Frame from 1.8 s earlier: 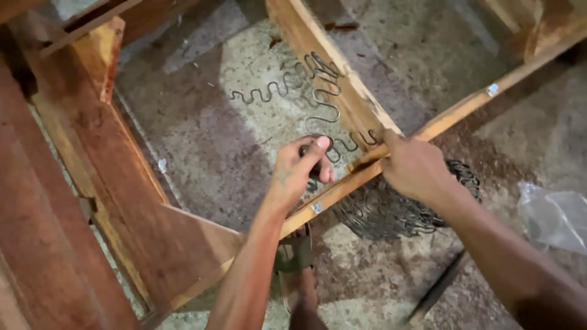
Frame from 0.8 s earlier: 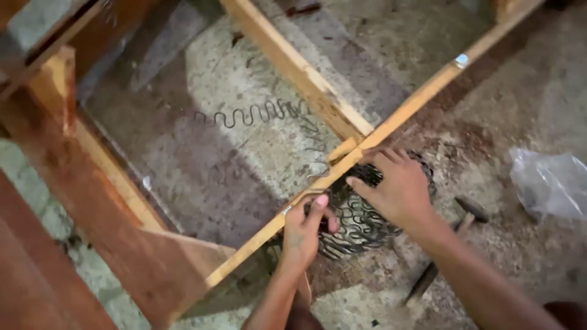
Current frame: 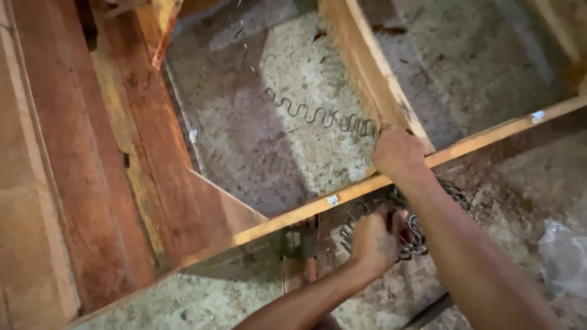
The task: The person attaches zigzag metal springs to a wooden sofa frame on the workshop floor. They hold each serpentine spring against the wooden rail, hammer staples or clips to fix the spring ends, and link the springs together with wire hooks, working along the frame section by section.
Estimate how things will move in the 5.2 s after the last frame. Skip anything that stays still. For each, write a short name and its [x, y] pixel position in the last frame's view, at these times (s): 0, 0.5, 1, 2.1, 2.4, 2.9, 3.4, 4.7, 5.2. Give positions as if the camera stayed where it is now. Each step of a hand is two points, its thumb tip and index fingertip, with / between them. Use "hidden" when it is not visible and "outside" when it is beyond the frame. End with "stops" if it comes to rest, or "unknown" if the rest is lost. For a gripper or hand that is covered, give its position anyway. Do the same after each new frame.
coil of zigzag metal spring: [408, 225] [388, 221] [385, 214] [378, 194] [372, 193] [393, 169] [399, 177] [388, 176] [390, 191]
left hand: [402, 212]/[402, 223] [363, 179]/[358, 180] [279, 98]/[303, 88] [279, 90]/[291, 113] [283, 89]/[294, 111] [283, 87]/[295, 110] [279, 86]/[292, 106] [273, 89]/[286, 106] [256, 98]/[284, 91]
right hand: [383, 143]/[391, 131] [386, 137]/[391, 136] [392, 132]/[399, 127] [350, 80]/[358, 73] [319, 88]/[335, 80] [326, 172]/[327, 144] [334, 176]/[335, 153] [326, 175]/[341, 169] [351, 206]/[357, 197]

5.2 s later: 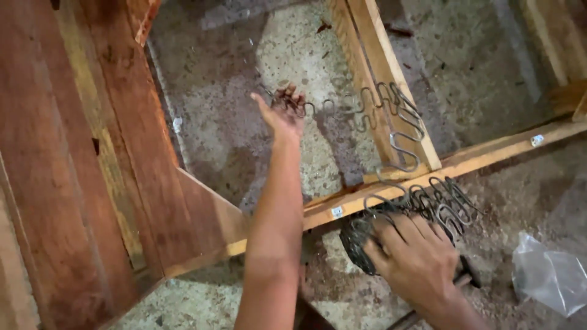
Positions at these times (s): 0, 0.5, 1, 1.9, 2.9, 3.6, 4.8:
coil of zigzag metal spring: [404, 215] [414, 230] [448, 252] [406, 264] [421, 255] [421, 243] [437, 266]
left hand: [251, 96]/[284, 90] [311, 92]/[334, 81] [293, 126]/[316, 147] [327, 140]/[330, 155] [347, 167]/[359, 177] [365, 143]/[367, 113] [329, 116]/[334, 132]
right hand: [368, 237]/[377, 228] [413, 264]/[426, 260] [481, 264]/[496, 258] [425, 202]/[414, 209] [458, 196]/[453, 194] [359, 188]/[349, 189] [339, 215]/[334, 229]

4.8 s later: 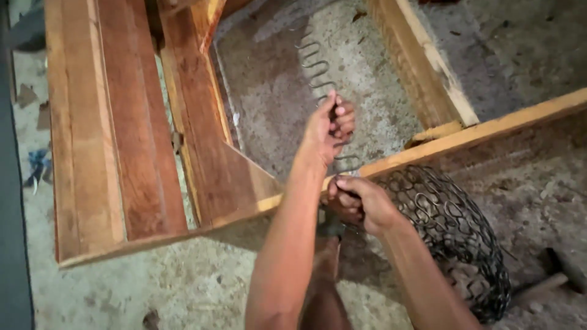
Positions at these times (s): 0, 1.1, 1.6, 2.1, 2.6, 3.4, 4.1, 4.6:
coil of zigzag metal spring: [445, 234] [409, 245] [443, 231] [436, 220] [445, 214] [351, 81] [345, 118] [313, 49]
left hand: [333, 88]/[339, 102] [332, 81]/[346, 103] [328, 83]/[343, 100] [344, 87]/[358, 103] [346, 97]/[343, 87] [349, 33]/[328, 45] [329, 3]/[315, 14] outside
right hand: [342, 179]/[337, 191] [374, 240]/[391, 229] [478, 227]/[487, 212] [409, 193]/[422, 180] [342, 98]/[352, 98] [364, 120]/[373, 128] [304, 50]/[326, 31] [320, 66]/[328, 52]

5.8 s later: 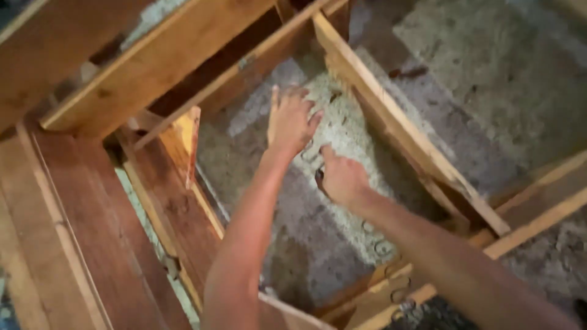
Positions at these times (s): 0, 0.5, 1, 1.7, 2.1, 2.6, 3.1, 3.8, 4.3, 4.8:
coil of zigzag metal spring: [378, 243] [463, 329] outside outside [539, 321] [520, 323] [516, 328] [503, 313] outside [550, 281]
left hand: [321, 114]/[313, 106] [322, 120]/[317, 116] [300, 114]/[276, 107] [287, 116]/[299, 125] [259, 123]/[275, 131] [274, 134]/[292, 139] [283, 137]/[303, 142] [268, 133]/[287, 136] [279, 142]/[292, 150] [276, 147]/[294, 150]
right hand: [319, 174]/[326, 153] [404, 212]/[409, 189] outside/[409, 308] outside/[388, 324] [408, 327]/outside [399, 328]/outside [403, 320]/[399, 316] [581, 328]/[564, 328] outside outside

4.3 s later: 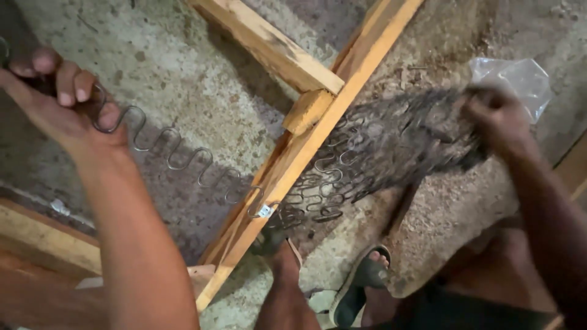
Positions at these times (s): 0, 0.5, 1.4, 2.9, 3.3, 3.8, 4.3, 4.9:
coil of zigzag metal spring: [399, 147] [368, 133] [367, 138] [399, 133] [395, 134] [385, 137] [390, 140] [376, 167]
left hand: [1, 78]/[38, 85] outside/[39, 83] [11, 63]/[56, 55] [96, 46]/[94, 71] [99, 71]/[80, 69] [97, 67]/[85, 66] [118, 61]/[96, 70] [145, 85]/[94, 84]
right hand: [467, 104]/[469, 90] [432, 16]/[430, 15] [314, 232]/[313, 213] [283, 231]/[296, 226] [299, 231]/[303, 231] [304, 235]/[308, 230] [303, 236]/[305, 230] [293, 241]/[285, 229]

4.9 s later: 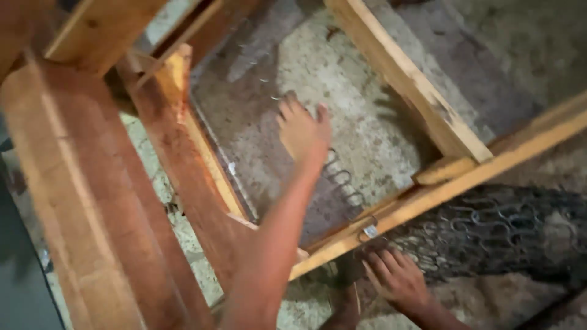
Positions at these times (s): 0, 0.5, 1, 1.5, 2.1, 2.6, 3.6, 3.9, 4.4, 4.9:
coil of zigzag metal spring: [486, 234] [450, 221] [468, 222] [457, 212] [542, 236] [526, 238] [501, 211] [491, 212] [509, 214] [502, 224]
left hand: [321, 105]/[294, 95] [337, 130]/[306, 104] [319, 92]/[304, 71] [304, 82]/[279, 62] [321, 108]/[290, 92] [303, 78]/[287, 90] [371, 243]/[351, 242] [353, 208]/[336, 211] [304, 94]/[296, 106] [309, 73]/[300, 87]
right hand: [371, 268]/[369, 254] [371, 266]/[370, 246] [365, 274]/[368, 257] [362, 262]/[356, 244] [370, 265]/[375, 258] [379, 276]/[380, 268] [400, 281]/[406, 273] [412, 275]/[409, 265] [402, 273]/[388, 248] [406, 278]/[384, 238]

